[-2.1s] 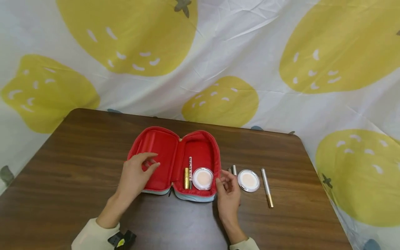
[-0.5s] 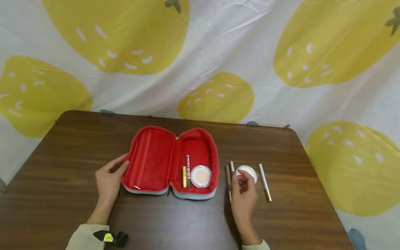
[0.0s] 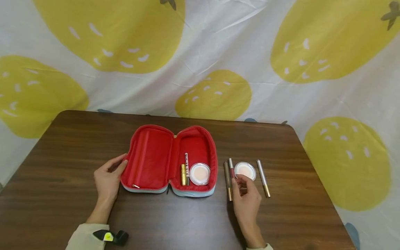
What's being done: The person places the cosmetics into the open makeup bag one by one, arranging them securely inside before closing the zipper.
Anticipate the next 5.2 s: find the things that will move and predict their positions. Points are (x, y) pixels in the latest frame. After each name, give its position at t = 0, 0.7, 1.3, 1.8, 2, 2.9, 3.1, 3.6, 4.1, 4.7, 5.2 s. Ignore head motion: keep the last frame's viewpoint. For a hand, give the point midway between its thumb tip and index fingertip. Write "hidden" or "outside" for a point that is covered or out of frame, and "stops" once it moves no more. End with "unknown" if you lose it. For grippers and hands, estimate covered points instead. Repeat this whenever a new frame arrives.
brown and gold makeup pencil: (227, 181) (227, 181) (224, 179) (223, 180) (222, 182) (226, 180) (229, 175) (226, 166) (211, 157) (195, 149) (189, 145)
right hand: (236, 175) (231, 178) (228, 178) (226, 179) (224, 180) (229, 180) (232, 177) (228, 167) (215, 157) (198, 148) (192, 144)

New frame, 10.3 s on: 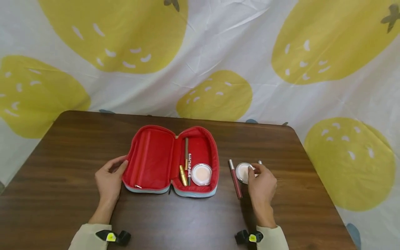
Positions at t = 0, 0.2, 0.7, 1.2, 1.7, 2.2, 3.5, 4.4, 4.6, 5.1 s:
silver and gold makeup pen: (261, 162) (261, 162) (261, 162) (261, 162) (264, 176) (265, 178) (252, 167) (226, 152) (219, 150) (208, 149)
right hand: (251, 164) (259, 165) (271, 172) (271, 173) (265, 175) (264, 176) (252, 166) (228, 151) (221, 150) (212, 148)

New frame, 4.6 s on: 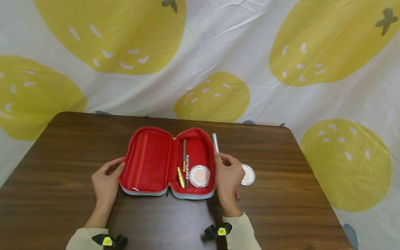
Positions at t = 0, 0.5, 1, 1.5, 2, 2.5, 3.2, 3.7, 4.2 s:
silver and gold makeup pen: (217, 152) (207, 151) (199, 151) (190, 152) (185, 153) (181, 155) stops
right hand: (219, 151) (210, 150) (201, 149) (192, 149) (188, 152) (186, 150) (186, 153) (189, 149) (201, 147)

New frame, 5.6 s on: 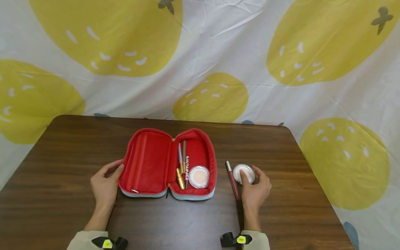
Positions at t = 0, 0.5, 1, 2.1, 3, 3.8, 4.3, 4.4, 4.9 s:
round powder compact: (244, 174) (244, 174) (244, 174) (244, 175) (227, 154) (201, 148) (197, 151) (196, 151) (194, 153)
right hand: (247, 167) (246, 167) (243, 169) (243, 170) (228, 150) (203, 144) (199, 146) (199, 147) (195, 148)

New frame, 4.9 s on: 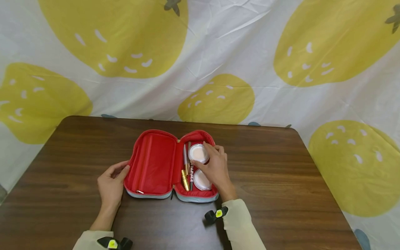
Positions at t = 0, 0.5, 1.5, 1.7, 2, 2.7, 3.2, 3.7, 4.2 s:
right hand: (200, 150) (201, 151) (204, 151) (205, 151) (207, 151) (229, 166) (228, 176) (228, 178) (230, 176)

